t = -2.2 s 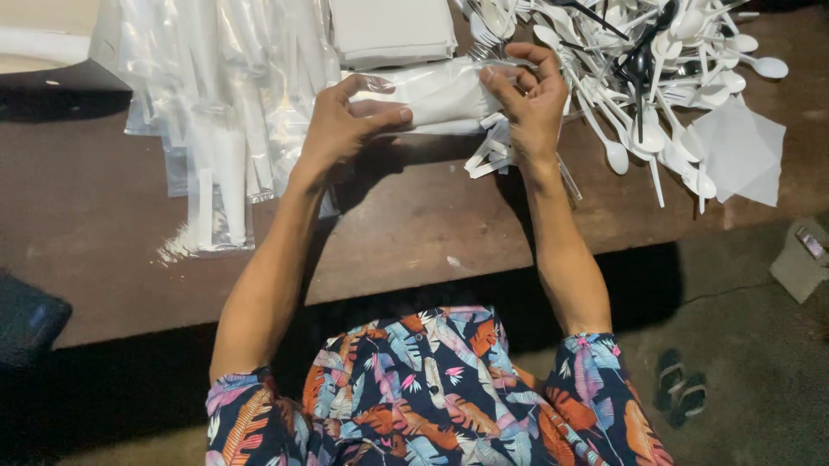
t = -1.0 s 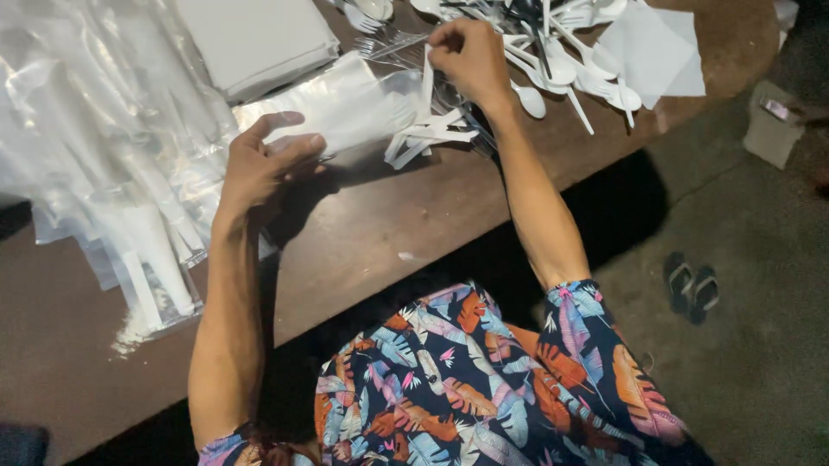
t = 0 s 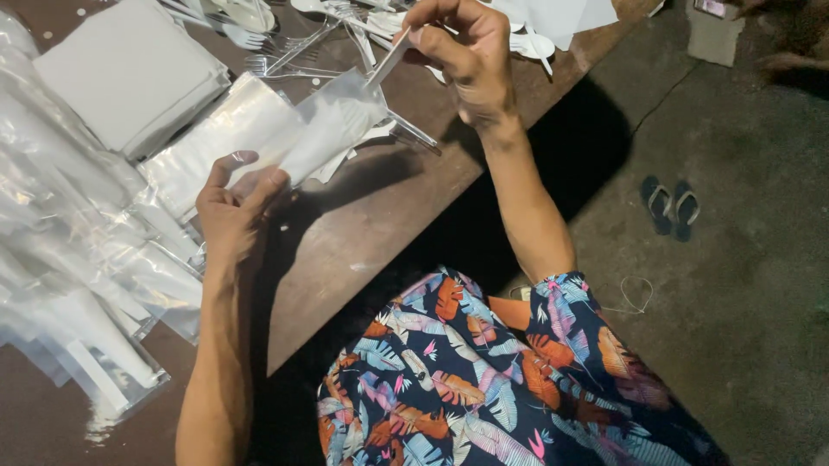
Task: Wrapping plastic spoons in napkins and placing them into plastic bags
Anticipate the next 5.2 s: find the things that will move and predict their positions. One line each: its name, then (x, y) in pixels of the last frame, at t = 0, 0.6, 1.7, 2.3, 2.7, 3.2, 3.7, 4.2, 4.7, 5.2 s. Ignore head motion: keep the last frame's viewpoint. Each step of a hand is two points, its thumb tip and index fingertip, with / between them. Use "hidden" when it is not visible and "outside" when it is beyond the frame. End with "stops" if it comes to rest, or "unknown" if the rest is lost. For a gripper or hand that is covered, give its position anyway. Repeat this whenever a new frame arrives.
clear plastic bag with wrapped cutlery: (311, 136) (316, 137) (282, 100) (246, 99) (238, 101) (192, 87) (142, 79) (79, 129) outside outside
small white toothpick packet: (389, 61) (367, 64) hidden hidden (222, 152) (192, 152) (167, 146) hidden hidden hidden
left hand: (283, 174)/(257, 161) (284, 175)/(257, 161) (269, 168)/(255, 152) (249, 167)/(236, 151) (259, 166)/(236, 152) (247, 167)/(221, 159) (217, 161)/(188, 162) (140, 214)/(135, 209) (20, 296)/(28, 301) (0, 309)/outside
right hand: (412, 32)/(411, 23) (389, 41)/(392, 28) (270, 10)/outside outside/(236, 29) (190, 78)/(187, 69) (174, 57)/outside (177, 127)/(189, 116) (120, 160)/(127, 148) (7, 225)/(12, 220) outside

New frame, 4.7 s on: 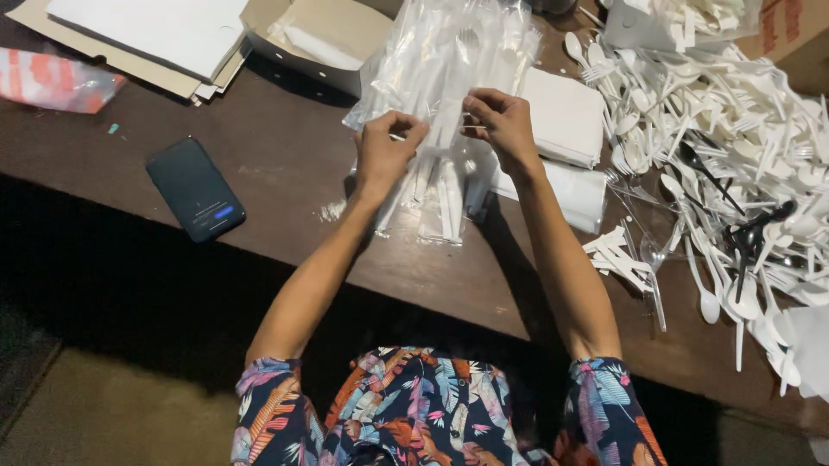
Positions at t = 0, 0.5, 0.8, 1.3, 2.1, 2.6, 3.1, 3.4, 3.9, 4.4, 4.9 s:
clear plastic bag with wrapped cutlery: (449, 97) (427, 103) (442, 111) stops
white paper napkin: hidden hidden hidden hidden (551, 109) (551, 109) (559, 107) (563, 102) (567, 115) (530, 239) (533, 248)
left hand: (426, 124)/(420, 128) (409, 118)/(400, 114) (414, 119)/(402, 112) (418, 122)/(402, 105) (469, 138)/(459, 122) (526, 140)/(537, 118) (527, 127)/(538, 123) (538, 142)/(545, 128) (534, 143)/(538, 144) (525, 265)/(537, 229) (522, 271)/(536, 231)
right hand: (467, 99)/(465, 99) (443, 83)/(457, 64) (442, 84)/(457, 58) (450, 90)/(463, 63) (571, 147)/(564, 131) (571, 141)/(568, 131) (565, 146)/(563, 135) (572, 136)/(570, 135) (586, 165)/(581, 154) (546, 286)/(552, 257) (590, 258)/(591, 247)

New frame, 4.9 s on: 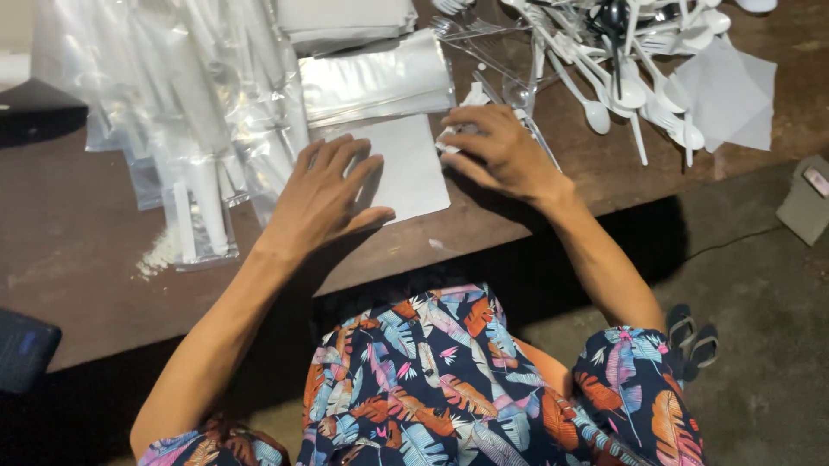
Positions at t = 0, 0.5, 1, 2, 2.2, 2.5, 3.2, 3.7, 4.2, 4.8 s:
white paper napkin: (395, 168) (395, 185) stops
white plastic spoon: hidden (528, 7) outside outside outside outside outside outside outside outside
left hand: (386, 211)/(378, 157) (448, 111)/(446, 85) (483, 70)/(468, 63) outside outside outside outside outside outside outside
right hand: (447, 155)/(441, 141) (555, 20)/(557, 8) (519, 10)/(523, 3) outside outside outside outside outside outside outside

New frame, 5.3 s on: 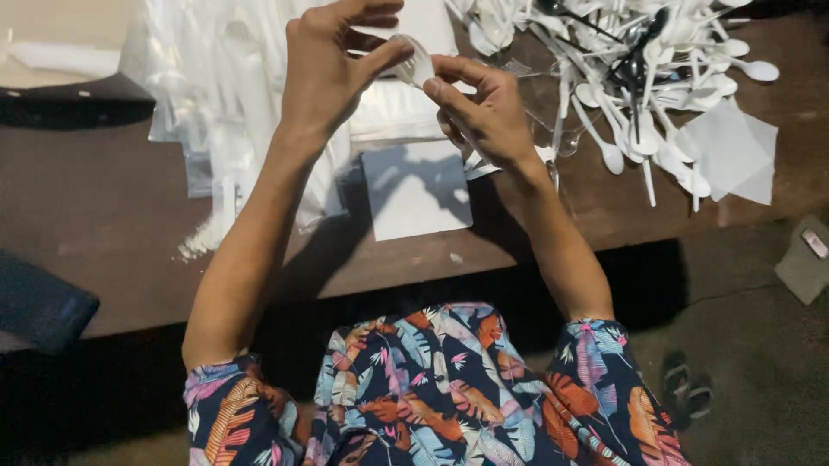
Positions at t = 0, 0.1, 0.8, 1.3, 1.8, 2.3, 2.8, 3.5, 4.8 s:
white paper napkin: (417, 190) (417, 190) (432, 191) (451, 203) (423, 184) (425, 178) (413, 179) (420, 182) (392, 92)
white plastic spoon: (430, 85) (417, 115) (415, 181) (429, 179) (414, 177) (415, 174) (386, 157) hidden (371, 69)
white plastic fork: (425, 83) (412, 115) (413, 185) (427, 182) (412, 179) (413, 176) (383, 159) hidden (364, 66)
left hand: (414, 42)/(404, 11) (394, 75)/(387, 58) (389, 149)/(383, 141) (400, 152)/(392, 146) (386, 144)/(379, 133) (382, 147)/(381, 142) (381, 142)/(375, 139) (406, 170)/(399, 140) (397, 78)/(379, 71)
right hand: (429, 81)/(422, 60) (407, 112)/(402, 92) (447, 150)/(452, 135) (453, 148)/(454, 139) (451, 137)/(449, 121) (451, 134)/(456, 108) (411, 202)/(406, 187) (425, 177)/(430, 152) (427, 98)/(428, 80)

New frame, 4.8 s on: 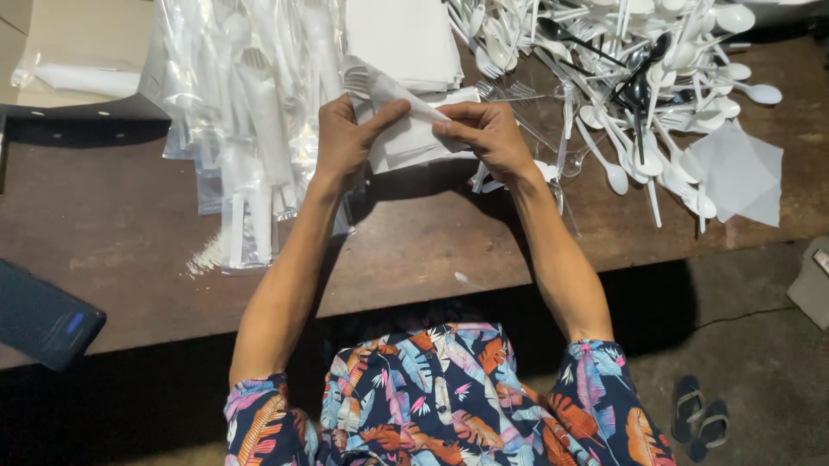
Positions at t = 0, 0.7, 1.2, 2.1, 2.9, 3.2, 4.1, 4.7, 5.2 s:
white paper napkin: (402, 119) (415, 104) (401, 118) (402, 94) (414, 107) (420, 118) (432, 150) (427, 132) (408, 134)
white plastic spoon: (382, 98) (405, 77) (382, 110) (362, 98) (384, 103) (394, 108) (413, 127) (396, 117) (397, 119)
white plastic fork: (376, 96) (401, 73) (376, 107) (356, 99) (379, 101) (389, 105) (410, 122) (392, 111) (394, 114)
left hand: (408, 108)/(391, 100) (391, 121)/(399, 98) (406, 133)/(408, 95) (377, 88)/(375, 90) (420, 116)/(406, 107) (422, 123)/(401, 105) (435, 150)/(419, 109) (422, 132)/(402, 106) (420, 133)/(399, 109)
right hand: (436, 126)/(437, 109) (457, 124)/(452, 107) (437, 141)/(432, 126) (444, 119)/(443, 116) (431, 119)/(429, 126) (441, 113)/(443, 114) (434, 126)/(441, 97) (440, 127)/(445, 109) (414, 152)/(416, 123)

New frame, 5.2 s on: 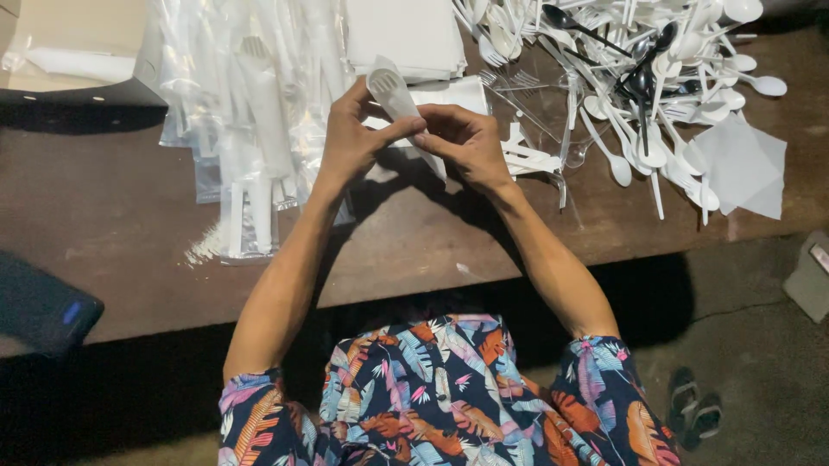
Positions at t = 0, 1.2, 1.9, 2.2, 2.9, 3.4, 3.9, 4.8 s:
white paper napkin: (409, 122) (414, 125) (486, 79) (503, 70) (511, 74) (503, 74) (550, 63) (488, 83)
white plastic spoon: (399, 106) (406, 102) (493, 51) (511, 44) (527, 45) (521, 47) (585, 46) (525, 60)
white plastic fork: (395, 101) (403, 97) (496, 43) (513, 38) (532, 38) (526, 40) (589, 47) (531, 62)
clear plastic bag: (451, 97) (451, 97) (451, 97) (457, 113) (433, 105) (431, 129) (449, 127) (440, 130)
left hand: (422, 121)/(401, 96) (408, 111)/(392, 82) (443, 124)/(438, 99) (438, 128)/(446, 121) (433, 96)/(433, 104) (428, 103)/(426, 99) (434, 114)/(431, 116) (444, 117)/(428, 94)
right hand: (416, 141)/(418, 110) (411, 144)/(407, 130) (476, 82)/(473, 81) (490, 76)/(490, 75) (501, 88)/(497, 66) (501, 89)/(495, 73) (558, 70)/(551, 52) (485, 92)/(492, 75)

